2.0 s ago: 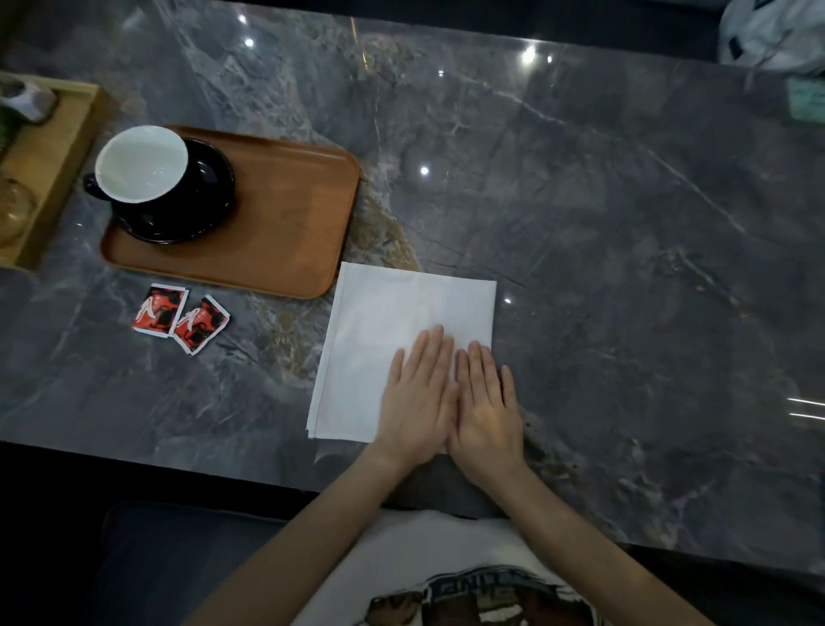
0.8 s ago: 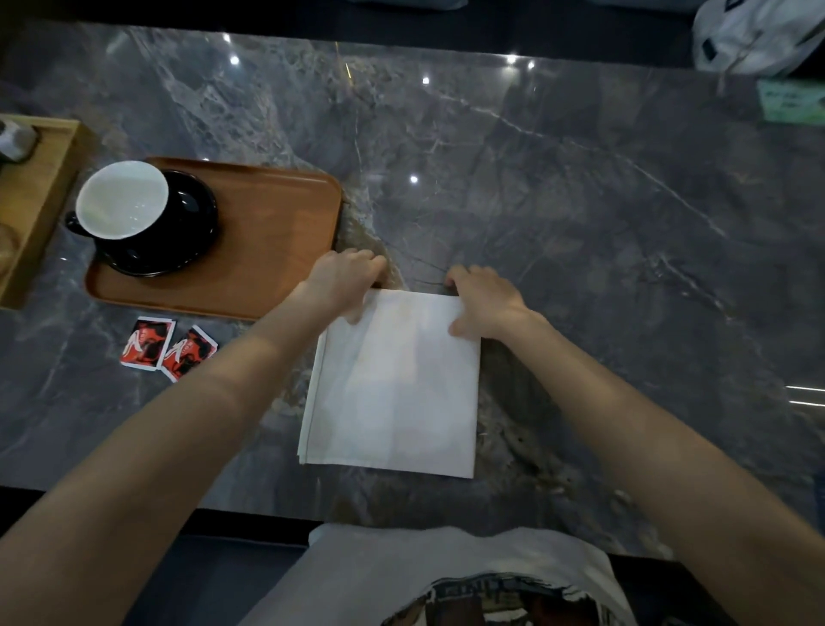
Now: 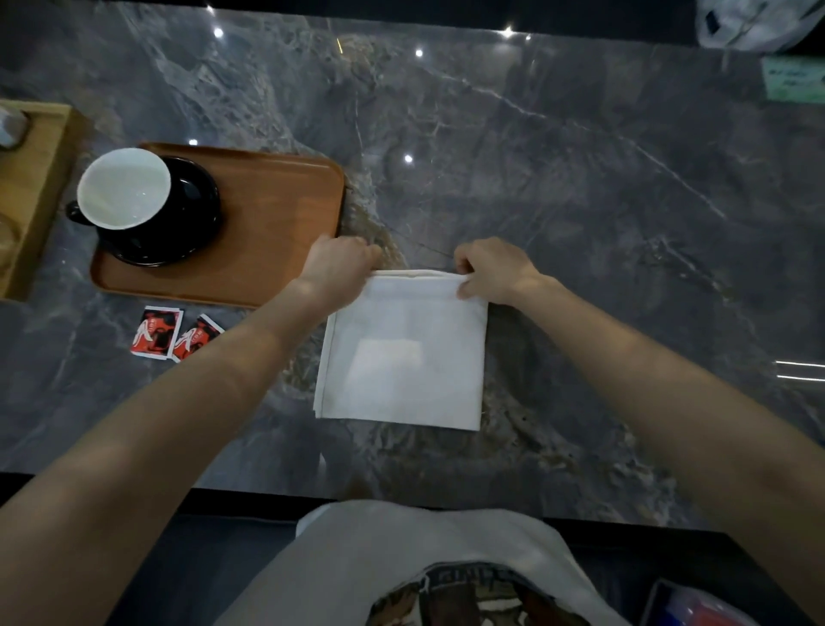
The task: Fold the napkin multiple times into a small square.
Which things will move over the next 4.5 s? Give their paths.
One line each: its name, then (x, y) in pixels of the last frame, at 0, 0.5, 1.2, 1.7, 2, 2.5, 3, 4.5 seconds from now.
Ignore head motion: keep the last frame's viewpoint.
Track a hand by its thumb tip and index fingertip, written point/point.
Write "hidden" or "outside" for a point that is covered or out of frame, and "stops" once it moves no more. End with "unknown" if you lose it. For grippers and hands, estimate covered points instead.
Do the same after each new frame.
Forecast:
white napkin: (404, 346) (400, 362) (402, 381) (401, 378) (403, 375) (403, 374) (397, 381) (408, 375)
left hand: (361, 266)/(369, 261) (333, 311)/(345, 313) (329, 402)/(355, 381) (331, 402)/(361, 375) (330, 406)/(357, 372) (340, 416)/(351, 373) unknown
right hand: (461, 290)/(461, 278) (480, 325)/(476, 323) (477, 416)/(459, 383) (481, 403)/(464, 370) (477, 398)/(462, 370) (468, 407)/(460, 375) (384, 345)/(391, 304) (462, 363)/(488, 322)

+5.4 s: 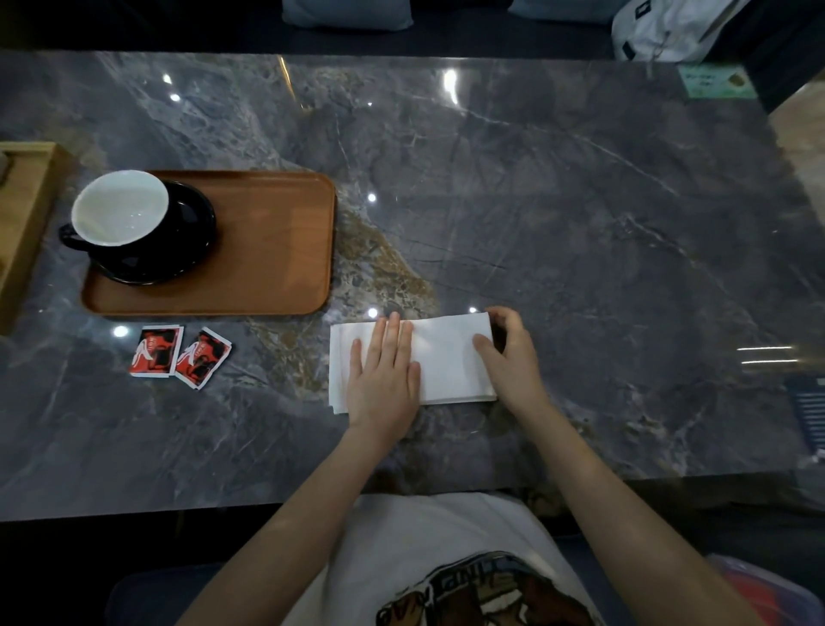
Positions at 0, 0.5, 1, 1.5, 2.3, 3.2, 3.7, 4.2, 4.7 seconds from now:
white napkin: (416, 361) (415, 360) (378, 363) (366, 367) (369, 364) (372, 361) (372, 361) (377, 359) (369, 360)
left hand: (410, 361)/(400, 328) (407, 359)/(397, 316) (342, 366)/(328, 329) (329, 363)/(342, 368) (341, 379)/(342, 391) (351, 368)/(333, 326) stops
right hand: (479, 335)/(486, 311) (470, 326)/(469, 328) (379, 319)/(395, 293) (328, 332)/(346, 315) (343, 320)/(353, 321) (375, 361)/(397, 320) (377, 383)/(399, 351) (403, 348)/(421, 307) (384, 347)/(395, 325)

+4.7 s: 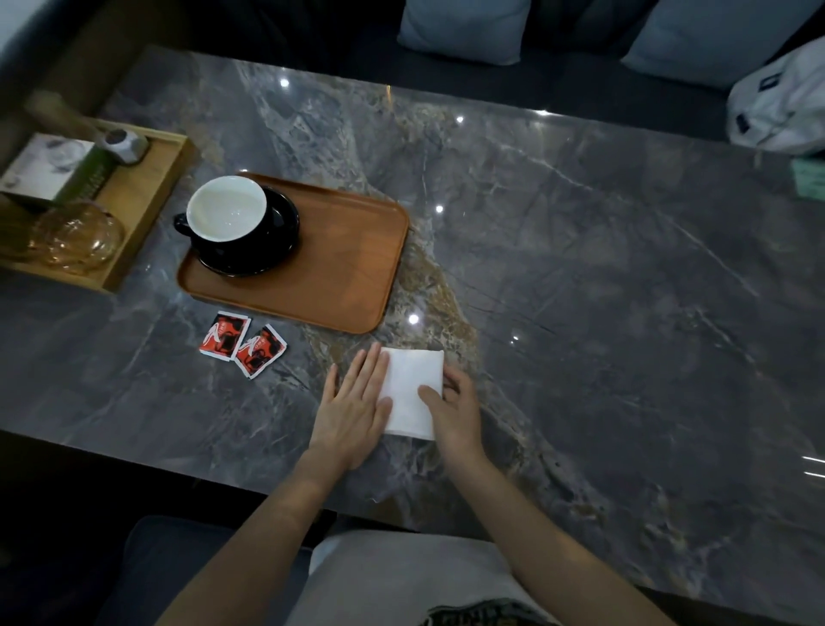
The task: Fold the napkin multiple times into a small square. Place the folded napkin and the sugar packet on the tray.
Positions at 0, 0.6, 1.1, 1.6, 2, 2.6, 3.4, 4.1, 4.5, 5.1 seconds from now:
white napkin: (405, 392) (367, 315) (353, 222) stops
red and black sugar packet: (224, 336) (224, 336) (224, 336) (224, 336) (224, 336) (224, 336) (225, 332) (302, 297) (332, 306) (337, 309)
red and black sugar packet: (259, 351) (259, 351) (259, 351) (259, 351) (259, 351) (259, 351) (262, 362) (346, 294) (352, 296) (351, 300)
left hand: (386, 394)/(377, 351) (341, 310)/(353, 301) (326, 202)/(327, 198) (331, 207)/(328, 209) (324, 209)/(324, 213) (242, 291)/(250, 288) (226, 350)/(216, 321) (298, 283)/(308, 277) (330, 294)/(340, 287) (337, 296)/(338, 287)
right hand: (421, 386)/(436, 365) (380, 300)/(377, 297) (376, 219)/(383, 224) (383, 220)/(394, 229) (392, 233)/(388, 240) (289, 321)/(289, 323) (265, 351)/(264, 334) (358, 283)/(350, 276) (359, 275)/(351, 274) (351, 299)/(358, 284)

